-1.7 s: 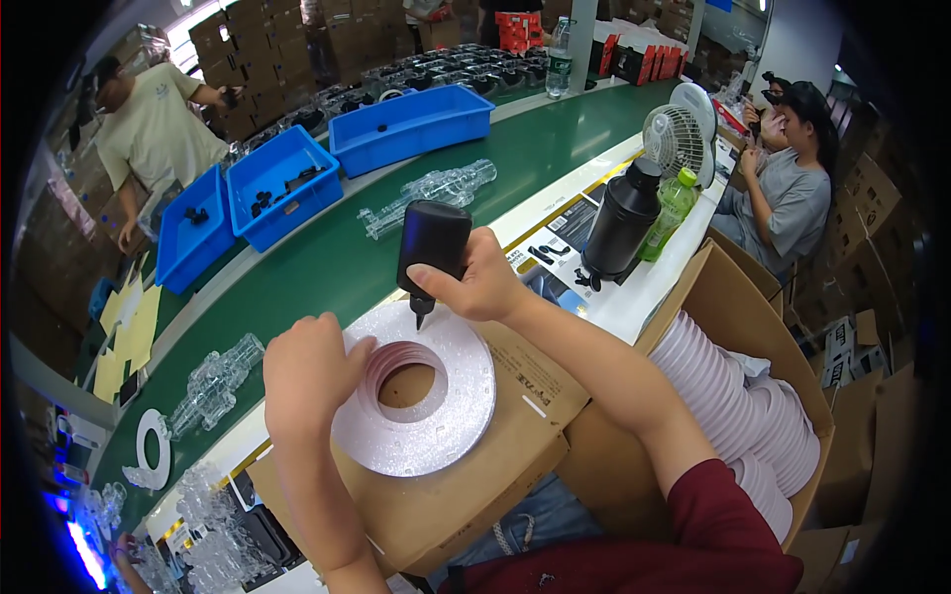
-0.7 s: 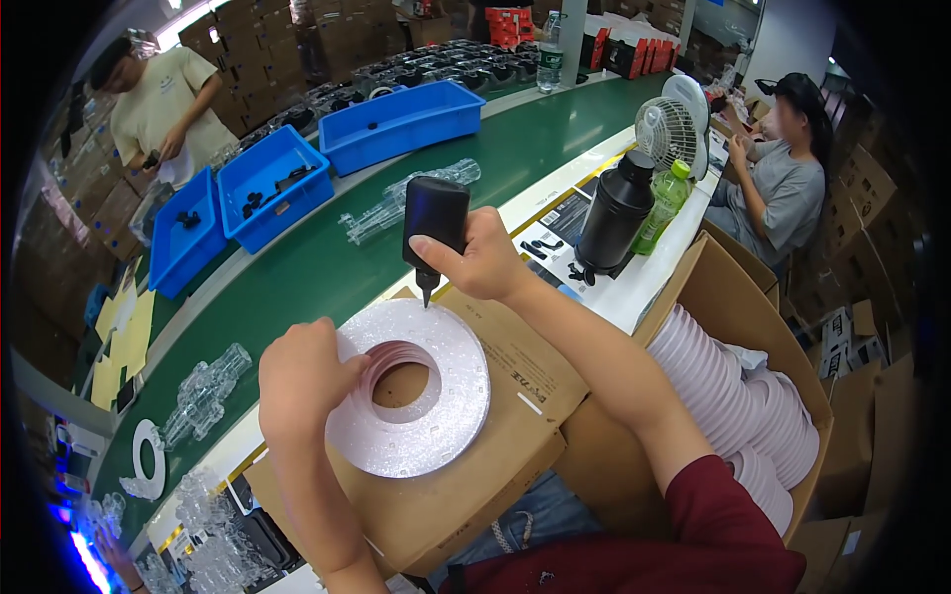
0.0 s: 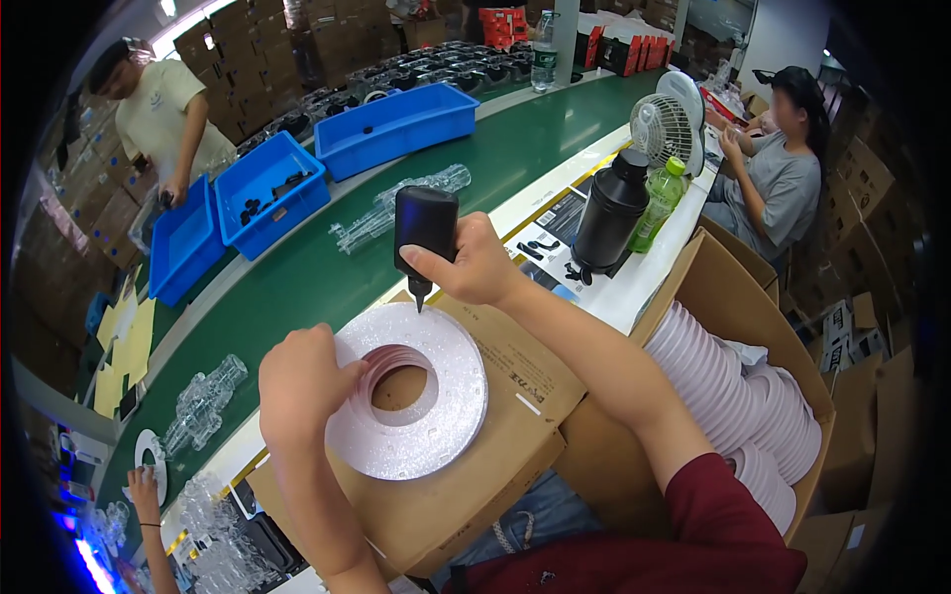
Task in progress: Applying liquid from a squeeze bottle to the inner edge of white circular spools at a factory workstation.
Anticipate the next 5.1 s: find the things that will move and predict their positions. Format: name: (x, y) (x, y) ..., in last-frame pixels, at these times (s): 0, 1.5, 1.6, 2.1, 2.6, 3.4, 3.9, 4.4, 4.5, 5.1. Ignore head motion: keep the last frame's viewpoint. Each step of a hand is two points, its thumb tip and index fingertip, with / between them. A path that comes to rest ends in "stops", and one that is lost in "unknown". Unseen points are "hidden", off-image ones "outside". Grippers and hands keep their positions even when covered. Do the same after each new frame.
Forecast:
black squeeze bottle: (425, 235) (423, 245) (422, 243) (476, 198) (439, 229) (406, 280) (397, 297) stops
flat white ring: (401, 389) (408, 386) (404, 388) (305, 333) (250, 326) (239, 344) stops
left hand: (359, 368)/(325, 362) (356, 375)/(321, 360) (354, 377)/(320, 362) (275, 340)/(250, 345) (252, 328)/(224, 325) (359, 342)/(326, 332) (341, 301)/(324, 308) (347, 308)/(340, 295) (362, 320)/(356, 291) (374, 338)/(371, 301)
right hand: (408, 258)/(415, 259) (415, 269)/(421, 263) (413, 267)/(418, 260) (455, 202)/(450, 210) (420, 240)/(418, 238) (400, 305)/(392, 290) (397, 328)/(391, 307) stops

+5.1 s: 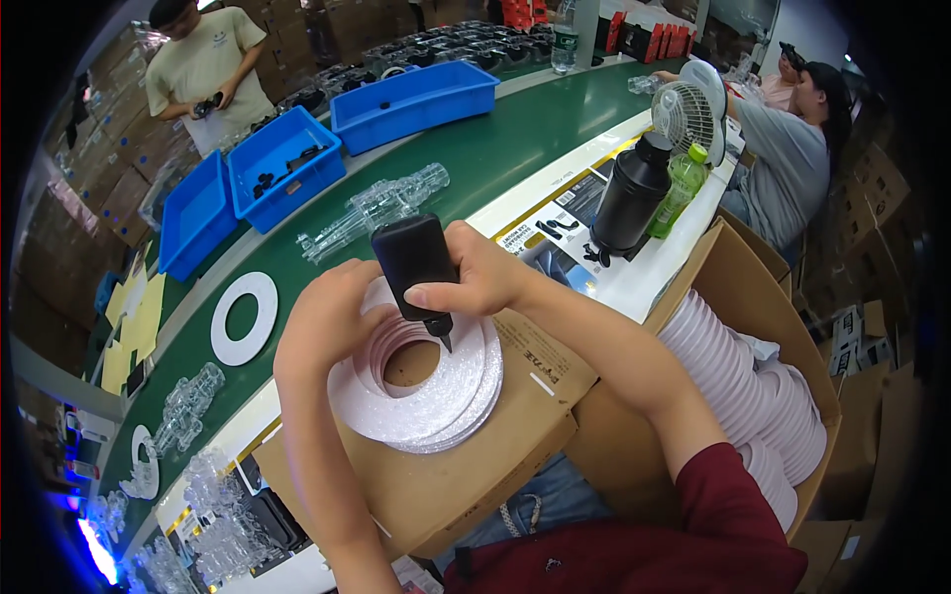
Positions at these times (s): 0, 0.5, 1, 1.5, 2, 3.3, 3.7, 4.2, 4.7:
black squeeze bottle: (418, 270) (418, 268) (411, 279) (411, 281) (414, 273) (423, 261) (425, 256) (436, 236) (434, 240)
left hand: (389, 312)/(387, 275) (374, 311)/(362, 277) (383, 307)/(372, 278) (388, 304)/(376, 283) (392, 315)/(387, 290) (374, 322)/(361, 287) stops
right hand: (418, 305)/(409, 284) (417, 301)/(403, 279) (412, 313)/(412, 294) (412, 315)/(427, 301) (414, 309)/(408, 288) (427, 294)/(415, 272) (427, 291)/(414, 267) (425, 258)/(426, 254) (425, 266)/(425, 254)

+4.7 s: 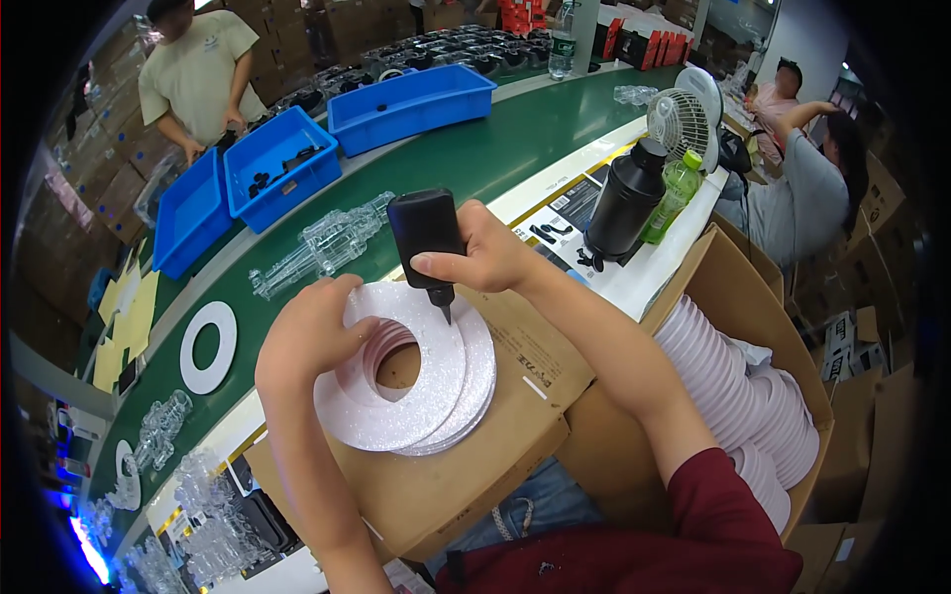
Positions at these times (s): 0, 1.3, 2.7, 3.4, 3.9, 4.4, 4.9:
black squeeze bottle: (428, 242) (457, 201) (470, 231) (475, 244) (474, 250) (456, 245) (397, 271)
left hand: (370, 325)/(355, 287) (366, 331)/(343, 297) (364, 328)/(338, 305) (363, 327)/(338, 303) (367, 310)/(344, 276) (467, 305)/(415, 206) (405, 309)/(400, 247)
right hand: (418, 268)/(418, 256) (448, 209)/(416, 182) (508, 169)/(431, 192) (511, 150)/(452, 203) (494, 160)/(454, 222) (509, 154)/(439, 194) (418, 267)/(375, 222)

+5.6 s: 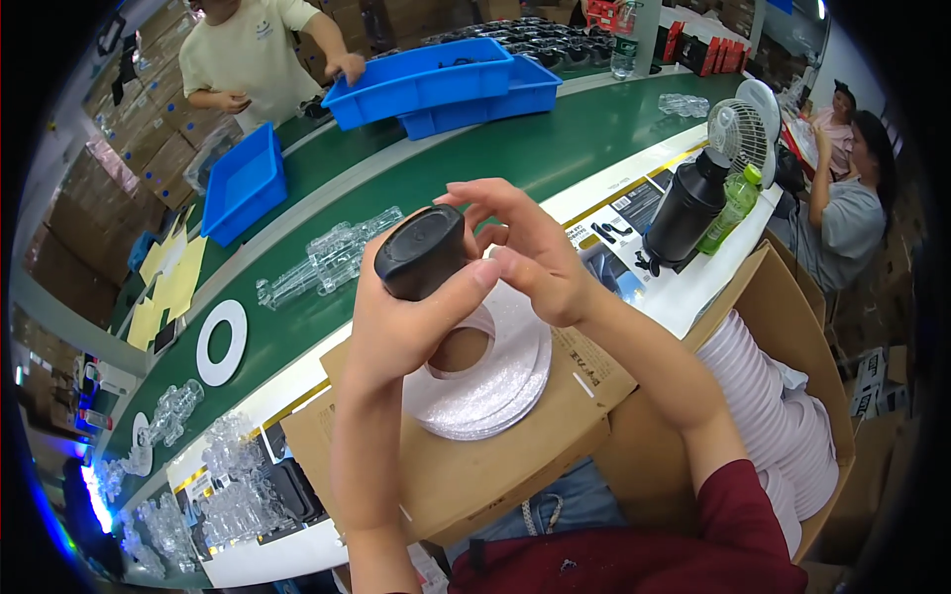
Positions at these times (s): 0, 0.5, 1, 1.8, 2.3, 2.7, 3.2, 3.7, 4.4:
black squeeze bottle: (428, 258) (404, 268) (428, 235) (390, 268) (401, 282) (455, 268) (485, 263) stops
left hand: (490, 272)/(471, 265) (455, 257)/(464, 252) (478, 233)/(388, 164) (414, 217)/(409, 200) (424, 242)/(430, 235) (489, 239)/(490, 217) (426, 216)/(456, 180) (430, 278)/(398, 256) (433, 291)/(401, 265)
right hand: (490, 262)/(454, 185) (482, 282)/(449, 185) (463, 303)/(465, 262) (458, 282)/(456, 252) (467, 286)/(452, 272) (464, 333)/(446, 283) (470, 320)/(460, 270) (472, 296)/(466, 256) (471, 309)/(463, 263)

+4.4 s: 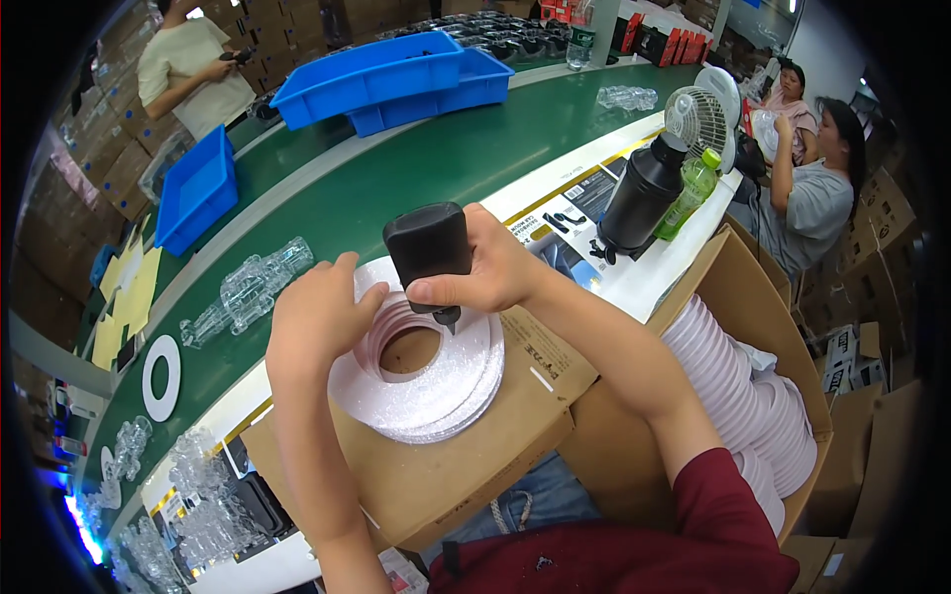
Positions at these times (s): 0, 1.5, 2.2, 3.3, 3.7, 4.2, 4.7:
right hand: (417, 308)/(407, 260) (424, 299)/(414, 251) (412, 315)/(404, 270) (419, 302)/(409, 257) (429, 295)/(418, 252) (430, 313)/(425, 277) (430, 313)/(431, 281)

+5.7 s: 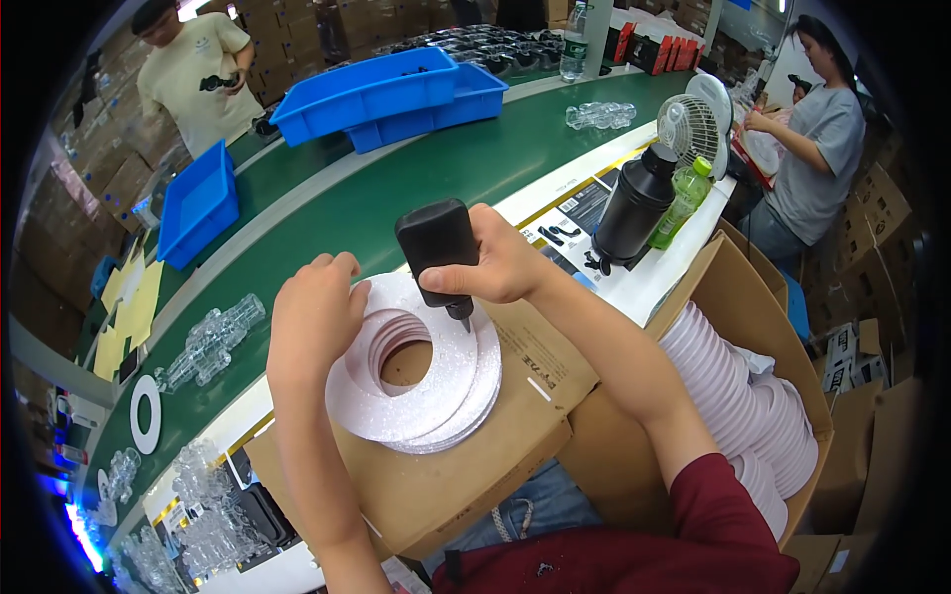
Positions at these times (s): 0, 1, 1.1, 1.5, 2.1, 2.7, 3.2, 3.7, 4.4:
black squeeze bottle: (441, 255) (442, 259) (441, 258) (446, 246) (437, 268) (431, 278) stops
left hand: (360, 287)/(350, 277) (370, 293)/(364, 274) (374, 297)/(367, 272) (377, 307)/(371, 273) (357, 318)/(337, 289) (356, 319)/(336, 297) (355, 319)/(335, 297) (355, 315)/(334, 302) (351, 287)/(334, 287)
right hand: (422, 284)/(429, 262) (424, 289)/(425, 268) (425, 288)/(426, 266) (427, 272)/(428, 256) (421, 294)/(410, 268) (419, 309)/(399, 269) stops

